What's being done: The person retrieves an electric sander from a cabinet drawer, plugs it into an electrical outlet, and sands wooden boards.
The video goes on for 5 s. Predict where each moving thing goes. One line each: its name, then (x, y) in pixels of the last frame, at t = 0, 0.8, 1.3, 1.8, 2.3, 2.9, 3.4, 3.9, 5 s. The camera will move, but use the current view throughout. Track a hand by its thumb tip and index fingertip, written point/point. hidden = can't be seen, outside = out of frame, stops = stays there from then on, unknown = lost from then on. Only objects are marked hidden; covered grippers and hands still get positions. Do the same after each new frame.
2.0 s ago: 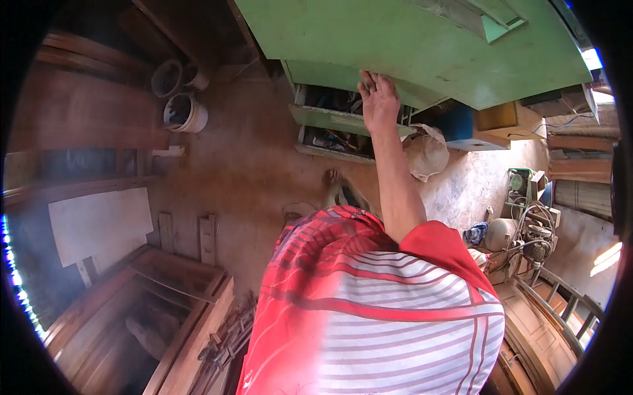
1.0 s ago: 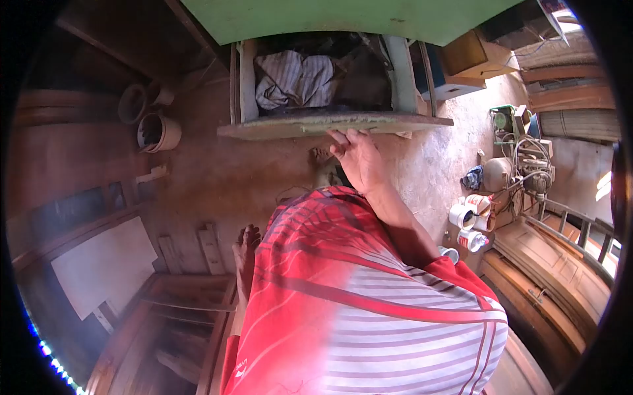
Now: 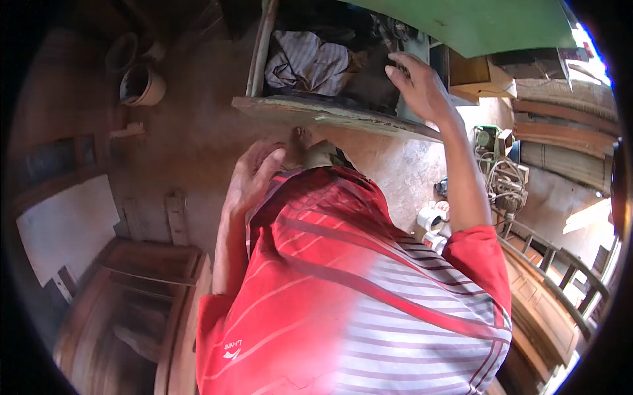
green cabinet drawer: (341, 89) (323, 100) (325, 89) (333, 92) (338, 95) (328, 78) (341, 36) stops
red corded electric disc sander: hidden (398, 24) (394, 27) (383, 41) (370, 64) (607, 184) (596, 233) (562, 277) (523, 186)
left hand: (282, 152)/(280, 144) (323, 132)/(311, 124) (315, 119)/(314, 122) (321, 123)/(316, 121) (305, 119)/(312, 119) (300, 81)/(325, 90) (289, 38)/(305, 40) outside (526, 183)/(523, 183)
right hand: (392, 66)/(392, 58) (385, 3)/outside (384, 11)/(392, 1) (395, 60)/(408, 51) (399, 100)/(397, 56) (568, 199)/(607, 195) (574, 232)/(588, 226) (544, 270)/(555, 269) (507, 222)/(501, 209)

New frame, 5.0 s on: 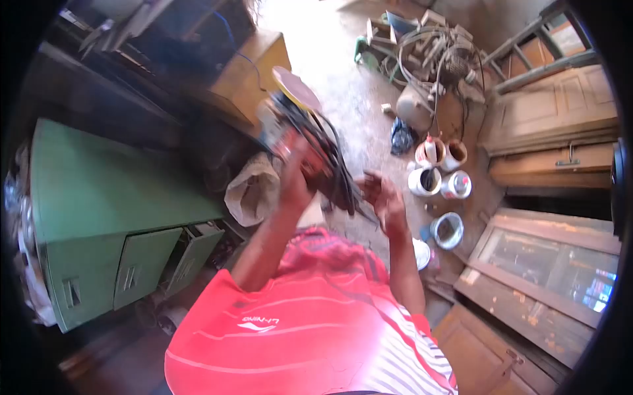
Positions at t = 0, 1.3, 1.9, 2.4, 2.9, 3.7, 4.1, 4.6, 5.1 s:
red corded electric disc sander: (305, 150) outside outside outside outside outside outside outside outside
left hand: (295, 147)/(308, 140) outside outside outside outside outside outside outside outside
right hand: (380, 187)/(361, 179) outside outside outside outside outside outside outside outside

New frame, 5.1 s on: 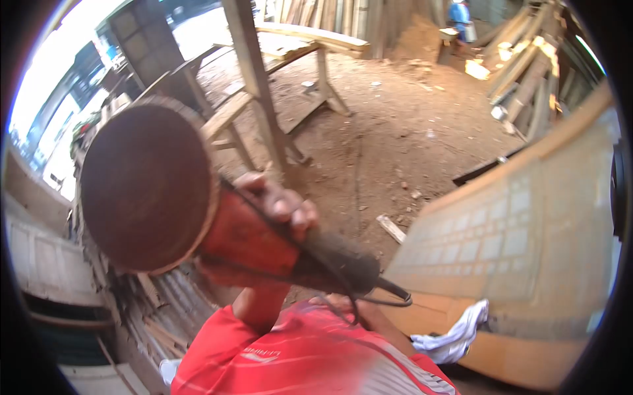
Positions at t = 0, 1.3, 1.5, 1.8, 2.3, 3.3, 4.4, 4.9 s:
red corded electric disc sander: (242, 232) (393, 35) (397, 36) (380, 29) (366, 17) (347, 1) (300, 7) (268, 19)
left hand: (196, 272)/(248, 180) (391, 28)/(393, 32) (399, 32)/(394, 32) (383, 22)/(380, 28) (367, 11)/(364, 16) outside (307, 11)/(305, 18) (310, 22)/(311, 28)
right hand: (317, 309)/(318, 288) (462, 35)/(459, 40) (465, 23)/(463, 28) (453, 12)/(451, 16) outside/(394, 1) (358, 5)/(350, 4) (303, 5)/(299, 7) (273, 16)/(267, 19)

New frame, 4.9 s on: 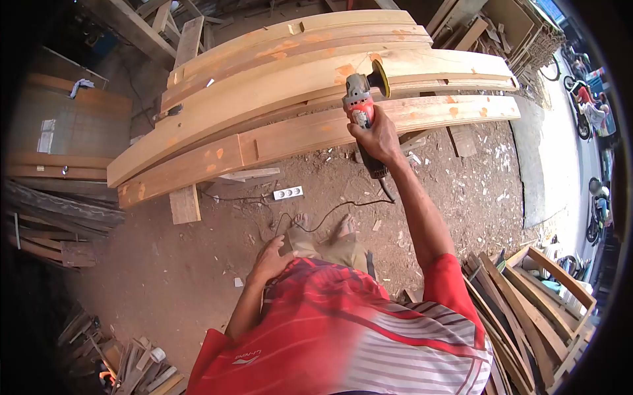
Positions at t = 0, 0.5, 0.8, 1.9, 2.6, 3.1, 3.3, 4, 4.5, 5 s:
red corded electric disc sander: (363, 114) (365, 62) (368, 62) (365, 70) stops
left hand: (296, 254)/(280, 237) (287, 299)/(282, 299) (263, 289)/(266, 290) (298, 269)/(290, 272) (315, 233)/(330, 229) (283, 216)/(290, 215) (318, 228)/(328, 228) (380, 227)/(377, 230) (287, 241)/(282, 242) (293, 250)/(293, 253)
right hand: (352, 125)/(368, 112) (349, 75)/(366, 60) (361, 85)/(381, 60) (342, 198)/(345, 186) (283, 200)/(284, 211) (352, 218)/(354, 217) (298, 202)/(302, 208) (289, 191)/(292, 184) (307, 195)/(308, 191) (299, 190)/(302, 186)

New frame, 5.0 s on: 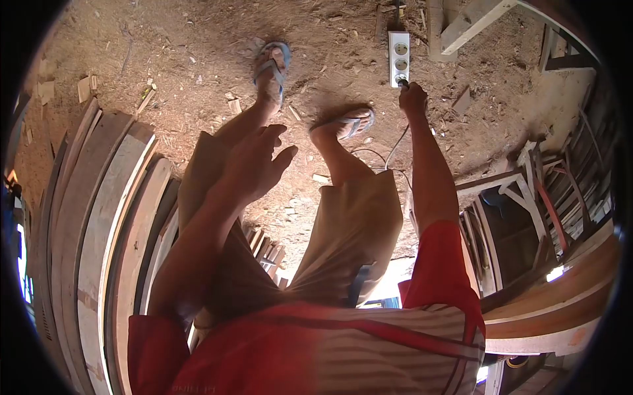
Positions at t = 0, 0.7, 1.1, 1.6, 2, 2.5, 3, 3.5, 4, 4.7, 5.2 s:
red corded electric disc sander: (501, 355) (501, 355) (501, 355) (501, 355) (501, 355) (501, 355) (501, 355) (512, 349) outside outside (311, 383)
long wooden board with orange filler patches: (549, 316) (549, 316) (549, 316) (549, 316) (549, 316) (549, 316) (549, 316) (549, 316) (473, 317) (454, 308) (459, 297)
left hand: (295, 152)/(281, 133) (292, 135)/(280, 118) (297, 131)/(283, 113) (305, 132)/(290, 116) (327, 160)/(315, 139) (192, 179)/(180, 176) (227, 275)/(202, 267) (427, 318)/(412, 304) (509, 329)/(501, 299) (517, 316)/(521, 289) (506, 324)/(505, 301)
right hand: (401, 84)/(405, 87) (397, 81)/(403, 84) (395, 77)/(400, 80) (397, 82)/(401, 87) (403, 88)/(414, 88) (401, 270)/(398, 269) outside (505, 352)/(502, 347) outside outside (319, 389)/(317, 380)

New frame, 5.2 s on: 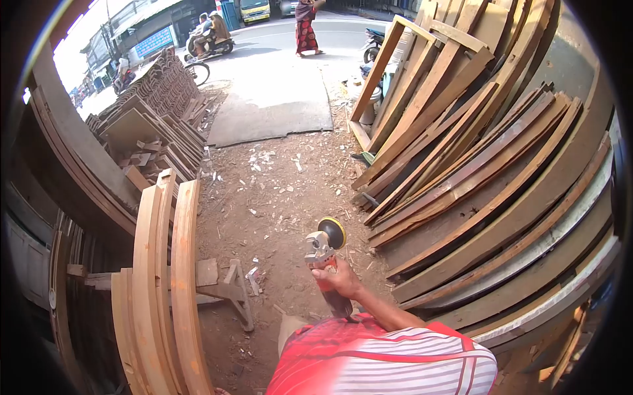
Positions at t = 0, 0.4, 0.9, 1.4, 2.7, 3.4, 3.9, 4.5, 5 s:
red corded electric disc sander: (326, 267) (337, 230) (316, 190) (325, 147) (266, 186) (231, 209) (229, 224) (211, 266) (197, 284)
long wooden board with orange filler patches: (186, 301) (182, 278) (185, 228) (185, 228) (185, 228) (197, 295) (208, 326) stops
left hand: (201, 391)/(204, 384) (229, 341)/(238, 340) (298, 222)/(301, 226) (335, 171)/(336, 177) (202, 280)/(223, 274) (190, 328)/(200, 324) (251, 225)/(250, 226) (241, 261)/(234, 263) (200, 280)/(207, 280)
right hand: (314, 273)/(317, 262) (327, 232)/(329, 225) (310, 178)/(311, 174) (321, 143)/(318, 141) (264, 175)/(265, 185) (228, 211)/(231, 206) (228, 220)/(226, 224) (203, 266)/(216, 269) (204, 292)/(205, 280)

